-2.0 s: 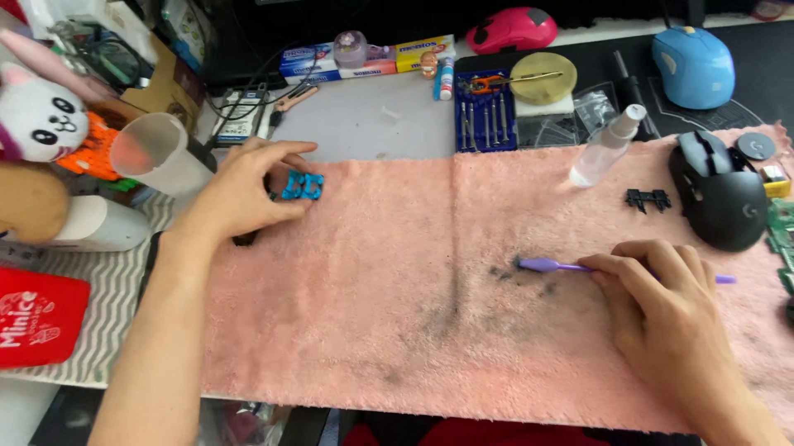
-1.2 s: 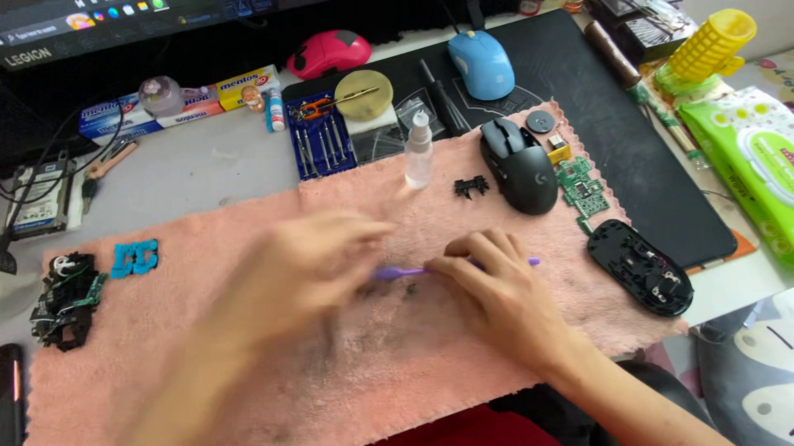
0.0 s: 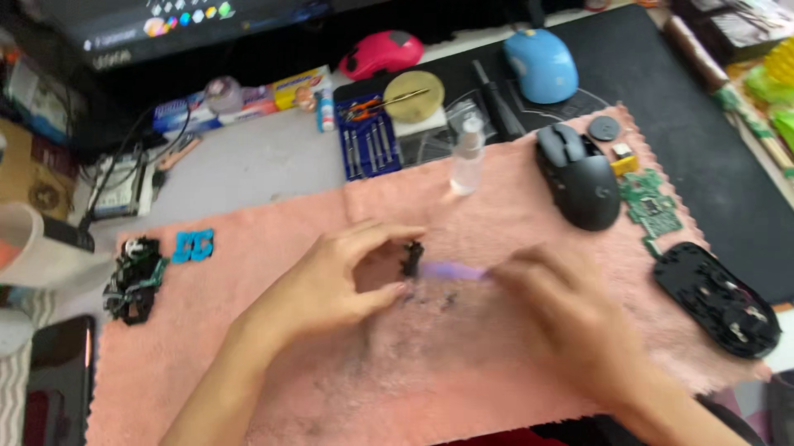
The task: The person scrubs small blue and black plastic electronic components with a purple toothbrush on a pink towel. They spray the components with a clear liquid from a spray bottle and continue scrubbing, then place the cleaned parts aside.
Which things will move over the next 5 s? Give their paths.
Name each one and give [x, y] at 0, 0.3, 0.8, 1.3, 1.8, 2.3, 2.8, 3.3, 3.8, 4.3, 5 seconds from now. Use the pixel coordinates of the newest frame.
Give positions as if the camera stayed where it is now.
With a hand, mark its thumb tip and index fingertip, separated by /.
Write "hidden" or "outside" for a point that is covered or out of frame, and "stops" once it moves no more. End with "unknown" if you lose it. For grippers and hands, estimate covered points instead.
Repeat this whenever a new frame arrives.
small black plastic component: [412, 259] [397, 255] [376, 259] [359, 274] [362, 279] [362, 279] [379, 284] [382, 283] stops
purple toothbrush: [481, 274] [493, 268] [485, 269] [485, 269] [485, 269] [485, 269] [485, 269] [487, 276] [467, 276] [468, 282] [463, 274]
clear spray bottle: [466, 156] [466, 156] [466, 156] [479, 259] [457, 290] [453, 160] [444, 178] stops
left hand: [407, 289]/[426, 232] [389, 280]/[409, 221] [379, 286]/[379, 200] [366, 297]/[377, 217] [322, 264]/[385, 224] [356, 277]/[349, 262] [382, 316]/[381, 271] [381, 313]/[388, 271] stops
right hand: [519, 285]/[492, 274] [501, 271]/[480, 260] [431, 198]/[446, 114] [434, 292]/[436, 222] [429, 306]/[419, 273] [443, 165]/[443, 122] [482, 286]/[473, 248] [470, 277]/[455, 271] [452, 280]/[438, 275] [460, 284]/[439, 276] [445, 279]/[436, 270]

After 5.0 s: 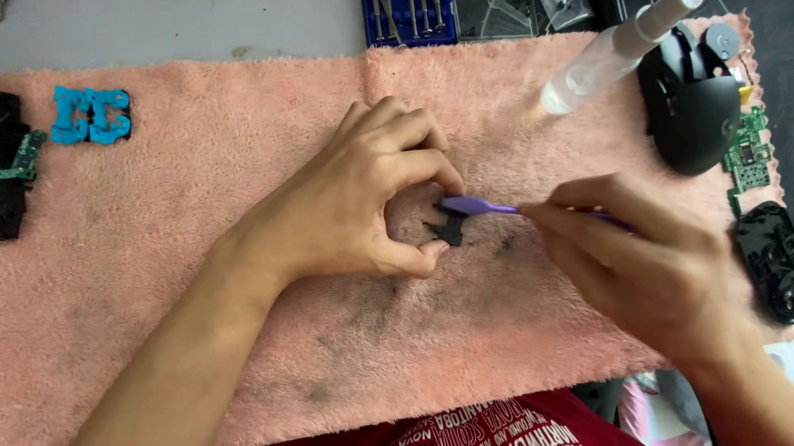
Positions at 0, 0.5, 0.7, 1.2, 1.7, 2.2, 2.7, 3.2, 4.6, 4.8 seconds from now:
purple toothbrush: [515, 211] [513, 203] [514, 205] [519, 213] [485, 222] [475, 256] [499, 239] [536, 236] [488, 240] [518, 248]
right hand: [535, 224]/[526, 209] [533, 211]/[520, 207] [537, 211]/[522, 207] [552, 210]/[529, 203] [523, 228]/[508, 216] [521, 253]/[499, 238] [543, 231]/[521, 219] [552, 237]/[536, 223] [521, 263]/[486, 251] [529, 271]/[501, 253]

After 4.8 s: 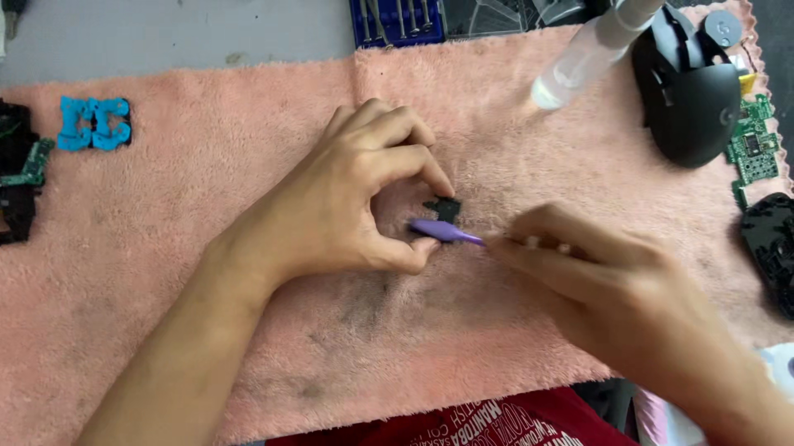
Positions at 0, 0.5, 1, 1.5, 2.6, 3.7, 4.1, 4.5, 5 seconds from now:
purple toothbrush: [480, 240] [478, 238] [474, 234] [483, 227] [522, 216] [507, 221] [515, 222] [490, 225] [498, 252]
right hand: [517, 268]/[489, 249] [531, 252]/[491, 245] [518, 266]/[486, 254] [526, 256]/[493, 244] [557, 239]/[538, 228] [543, 226]/[519, 231] [549, 232]/[532, 235] [523, 240]/[498, 231] [526, 268]/[504, 253]

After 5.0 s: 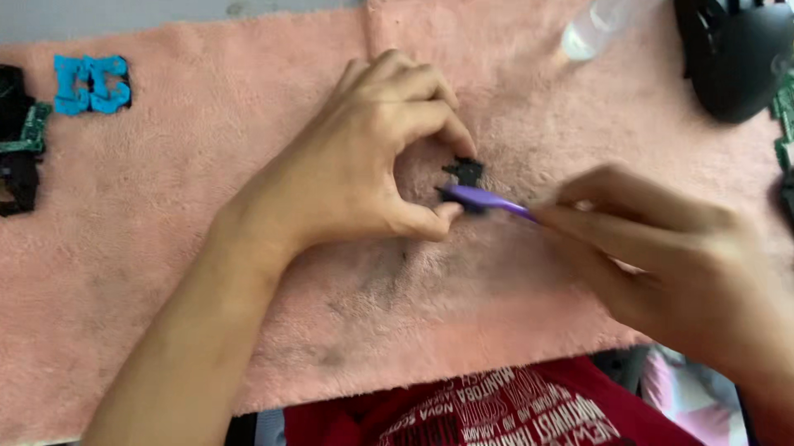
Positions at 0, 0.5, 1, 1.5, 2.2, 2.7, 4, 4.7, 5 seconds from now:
small black plastic component: [466, 181] [465, 180] [465, 178] [476, 164] [473, 160] [473, 160] [478, 184] [480, 195] [479, 194]
purple toothbrush: [528, 214] [513, 206] [613, 180] [629, 180] [631, 181] [631, 181] [631, 181] [540, 180] [541, 175]
clear spray bottle: [605, 19] [605, 19] [605, 19] [605, 19] [605, 19] [781, 4] [611, 46] stops
left hand: [457, 229]/[468, 168] [451, 225]/[470, 168] [457, 221]/[469, 155] [473, 156]/[460, 163] [481, 206]/[489, 115] [482, 224]/[474, 122] [478, 233]/[475, 159] [479, 236]/[462, 171] [477, 234]/[464, 176]
right hand: [556, 231]/[533, 216] [544, 231]/[520, 212] [625, 190]/[625, 174] [617, 182]/[624, 149] [593, 38]/outside [724, 61]/outside [629, 153]/[630, 109] [553, 194]/[542, 171] [554, 183]/[545, 171]

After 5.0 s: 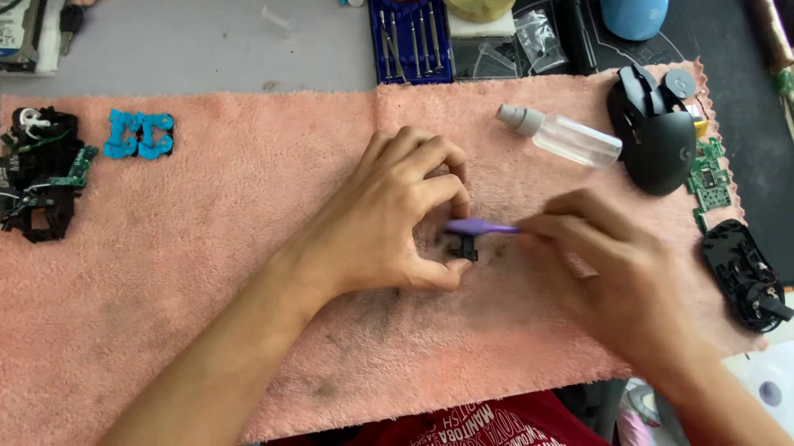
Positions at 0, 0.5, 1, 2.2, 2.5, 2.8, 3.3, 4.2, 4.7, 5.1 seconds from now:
purple toothbrush: [514, 229] [508, 230] [500, 232] [513, 238] [508, 231] [511, 232] [530, 257] [516, 243] [511, 239] [517, 229]
left hand: [463, 276]/[453, 227] [467, 279]/[451, 223] [462, 277]/[452, 228] [467, 270]/[463, 224] [467, 270]/[462, 224] [465, 271]/[464, 221] [467, 269]/[466, 210] [466, 271]/[464, 217] [463, 272]/[457, 224] [468, 277]/[471, 211]
right hand: [524, 236]/[517, 226] [517, 238]/[515, 224] [515, 241]/[503, 226] [525, 243]/[512, 232] [522, 235]/[515, 229] [525, 239]/[523, 235] [541, 264]/[534, 256] [529, 247]/[523, 237] [522, 242]/[522, 237] [534, 229]/[525, 229]

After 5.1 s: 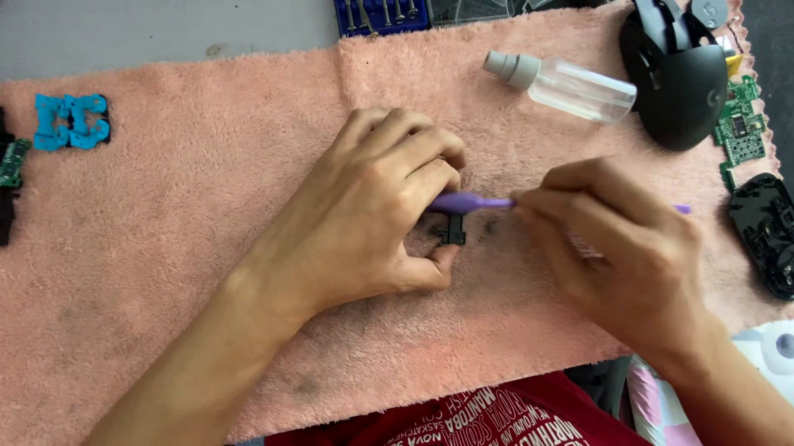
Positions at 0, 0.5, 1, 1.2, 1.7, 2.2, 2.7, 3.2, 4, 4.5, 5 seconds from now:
purple toothbrush: [509, 202] [531, 208] [494, 205] [512, 206] [514, 201] [525, 223] [511, 225] [523, 225] [554, 236] [522, 238] [503, 243]
left hand: [455, 259]/[455, 183] [457, 261]/[451, 191] [456, 258]/[450, 194] [453, 252]/[447, 196] [457, 259]/[455, 184] [450, 261]/[441, 207] [452, 258]/[442, 205] [449, 253]/[445, 199] [453, 263]/[451, 196] [450, 254]/[449, 200] [447, 266]/[447, 202]
right hand: [530, 200]/[518, 201] [541, 206]/[534, 203] [503, 210]/[497, 198] [534, 210]/[521, 202] [525, 202]/[517, 197] [536, 218]/[534, 222] [529, 225]/[517, 222] [541, 226]/[529, 220] [565, 238]/[565, 235] [533, 244]/[532, 238] [516, 250]/[508, 244]

